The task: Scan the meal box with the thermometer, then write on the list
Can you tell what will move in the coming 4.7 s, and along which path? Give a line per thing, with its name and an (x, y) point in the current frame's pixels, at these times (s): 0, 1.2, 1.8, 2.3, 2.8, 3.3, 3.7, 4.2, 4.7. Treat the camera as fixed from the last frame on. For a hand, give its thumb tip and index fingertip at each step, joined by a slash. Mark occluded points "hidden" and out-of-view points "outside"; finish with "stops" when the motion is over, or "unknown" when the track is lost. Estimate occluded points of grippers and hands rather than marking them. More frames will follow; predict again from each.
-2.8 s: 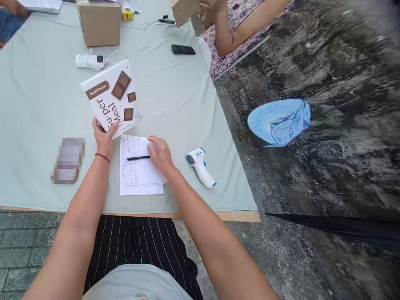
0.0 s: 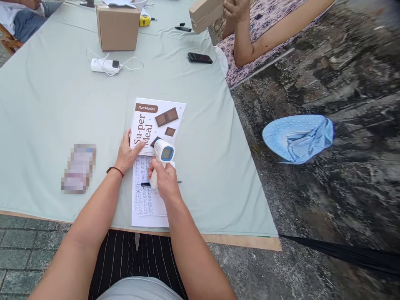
white Super Meal box: (156, 127) (158, 126) (157, 124) (157, 125) (152, 120) (157, 119) stops
white and blue infrared thermometer: (162, 158) (161, 159) (176, 166) (194, 170) (210, 176) (214, 184) stops
black pen: (149, 184) (149, 184) (149, 184) (149, 184) (149, 184) (162, 184) (171, 182) (208, 217) (192, 210)
left hand: (145, 143)/(133, 128) (145, 142)/(135, 128) (146, 142)/(135, 127) (144, 140)/(133, 125) (141, 139)/(124, 120) (142, 140)/(128, 120) (138, 139)/(125, 127) (147, 174)/(140, 161) (150, 187)/(144, 162)
right hand: (151, 157)/(152, 163) (153, 160)/(153, 158) (161, 173)/(161, 177) (181, 178)/(181, 173) (204, 182)/(215, 175) (176, 185)/(170, 179) (180, 185)/(178, 184) (172, 190)/(172, 188) (163, 192)/(162, 193)

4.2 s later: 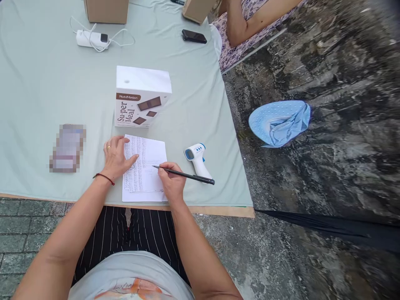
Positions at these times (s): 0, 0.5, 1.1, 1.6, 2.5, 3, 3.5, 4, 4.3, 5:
black pen: (184, 174) (173, 174) (168, 172) (168, 173) (169, 173) (168, 174) (171, 174) (168, 174) (167, 175) (176, 174)
left hand: (136, 156)/(129, 143) (139, 169)/(133, 145) stops
right hand: (159, 168)/(159, 167) (152, 171)/(151, 173) (150, 172)/(149, 174) (150, 172)/(149, 174) (151, 171)/(150, 173) (151, 172)/(151, 174) (152, 171)/(152, 173) (153, 173)/(152, 175) (153, 172)/(153, 174) (156, 170)/(156, 173)

